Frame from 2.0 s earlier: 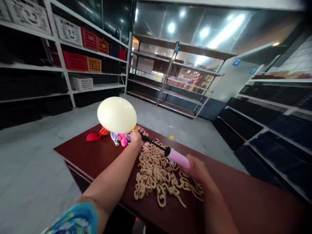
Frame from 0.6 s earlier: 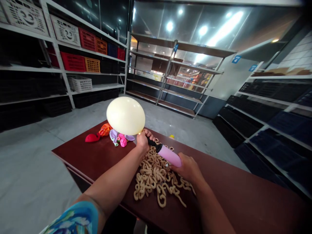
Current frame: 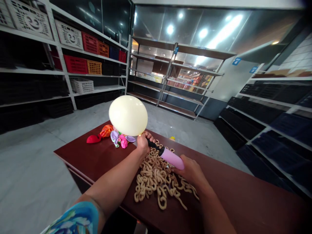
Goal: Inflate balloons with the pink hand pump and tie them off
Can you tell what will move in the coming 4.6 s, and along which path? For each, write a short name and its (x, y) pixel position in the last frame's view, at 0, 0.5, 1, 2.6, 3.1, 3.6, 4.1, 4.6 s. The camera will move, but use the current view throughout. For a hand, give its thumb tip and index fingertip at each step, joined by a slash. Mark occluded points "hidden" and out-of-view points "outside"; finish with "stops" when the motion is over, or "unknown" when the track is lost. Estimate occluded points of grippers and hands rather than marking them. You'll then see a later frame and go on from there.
pale yellow balloon: (128, 116) (132, 118) (127, 117) hidden (210, 147) (212, 140) (210, 136) (175, 110)
pink hand pump: (171, 157) (171, 161) (190, 166) (218, 193) stops
left hand: (149, 134)/(146, 135) (155, 138)/(151, 138) (149, 136)/(146, 137) unknown
right hand: (175, 169)/(180, 163) (166, 164)/(167, 148) (181, 162)/(180, 153) unknown

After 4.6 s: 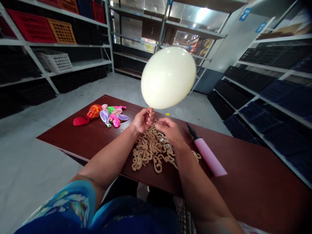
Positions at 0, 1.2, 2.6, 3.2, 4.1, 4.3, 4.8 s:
pale yellow balloon: (168, 78) (169, 93) (166, 87) (149, 92) (171, 100) (165, 99) (162, 104)
short beige yarn piece: hidden (160, 123) (167, 126) (168, 123) (161, 124) (159, 123) (163, 120)
left hand: (152, 109)/(151, 113) (156, 113)/(156, 117) (150, 107)/(151, 112) (147, 107)/(149, 112) (157, 113)/(157, 118) (157, 114)/(158, 119) (163, 119)/(161, 125)
right hand: (157, 125)/(157, 121) (162, 123)/(161, 123) (167, 127)/(167, 129) (173, 119)/(172, 117) (166, 119)/(164, 118) (163, 121)/(162, 117) (164, 120)/(165, 116)

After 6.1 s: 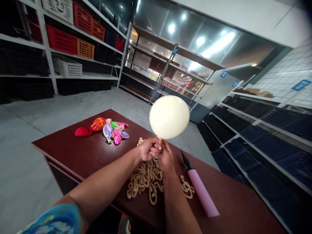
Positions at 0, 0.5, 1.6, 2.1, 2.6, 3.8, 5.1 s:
pale yellow balloon: (169, 117) (186, 132) (179, 129) (180, 125) (182, 122) (170, 133) (168, 123)
short beige yarn piece: (160, 140) (160, 147) (164, 159) (163, 155) (161, 150) (160, 144) (162, 147)
left hand: (162, 142)/(159, 143) (160, 138)/(158, 142) (165, 151)/(161, 154) unknown
right hand: (162, 143)/(160, 138) (162, 145)/(159, 148) (165, 145)/(162, 147) unknown

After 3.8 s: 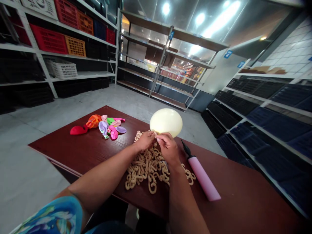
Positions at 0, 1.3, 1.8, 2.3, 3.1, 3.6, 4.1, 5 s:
pale yellow balloon: (166, 123) (163, 113) (165, 118) (166, 118) (154, 121) (154, 122) (156, 115) (153, 112)
short beige yarn piece: (156, 136) (159, 138) (159, 139) (158, 141) (164, 142) (163, 141) (160, 139) hidden
left hand: (158, 133)/(156, 140) (160, 135)/(157, 141) (160, 134)/(159, 139) (161, 135)/(159, 140) (165, 142)/(161, 147) (164, 142)/(160, 148) (160, 143)/(161, 141) (157, 145)/(155, 140)
right hand: (160, 139)/(156, 137) (162, 139)/(161, 139) (162, 137)/(161, 136) (160, 138)/(161, 139) (167, 136)/(168, 137) (166, 135)/(167, 137) (163, 136)/(162, 136) (144, 118)/(147, 118)

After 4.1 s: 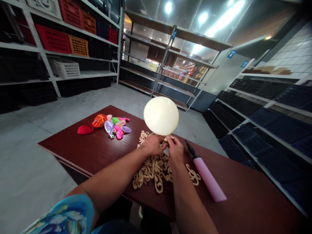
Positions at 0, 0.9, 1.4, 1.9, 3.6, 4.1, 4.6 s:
pale yellow balloon: (161, 116) (160, 112) hidden hidden (150, 121) stops
pink hand pump: (207, 176) (207, 176) (207, 176) (207, 176) (205, 173) (173, 156) (167, 140)
orange balloon: (100, 120) (100, 120) (98, 121) (137, 115) (135, 122) (144, 126) (138, 126)
left hand: (166, 144)/(166, 141) (162, 146)/(160, 140) unknown
right hand: (168, 137)/(167, 137) (149, 118)/(152, 118) (98, 126)/(96, 123) (141, 111)/(142, 113) (200, 168)/(206, 166) (173, 154)/(175, 157) (169, 147)/(172, 136)

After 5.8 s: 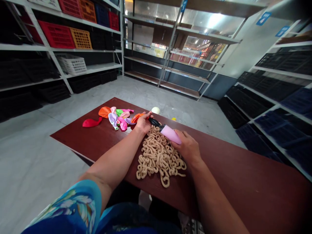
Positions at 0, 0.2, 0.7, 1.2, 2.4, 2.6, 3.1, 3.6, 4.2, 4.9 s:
pink hand pump: (169, 133) (168, 134) (164, 135) (169, 132) (176, 129) (177, 131) (177, 131) (181, 131) (178, 127) (186, 130)
orange balloon: (137, 118) (135, 120) (134, 121) (131, 116) (124, 86) (129, 88) (140, 95) (129, 92) (135, 90) (148, 87)
left hand: (150, 114)/(147, 113) (146, 110)/(149, 112) (142, 109)/(145, 115) (136, 102)/(141, 111) (142, 87)/(143, 96) (146, 89)/(148, 100) (154, 98)/(155, 106) (145, 94)/(146, 101) (153, 93)/(154, 102) (163, 94)/(164, 102)
right hand: (173, 142)/(175, 130) (172, 142)/(174, 130) (169, 142)/(170, 130) (174, 141)/(178, 135) (179, 139)/(182, 135) (180, 139)/(183, 136) (179, 140)/(182, 134) (185, 141)/(187, 135) (178, 138)/(181, 134) (178, 137)/(182, 132)

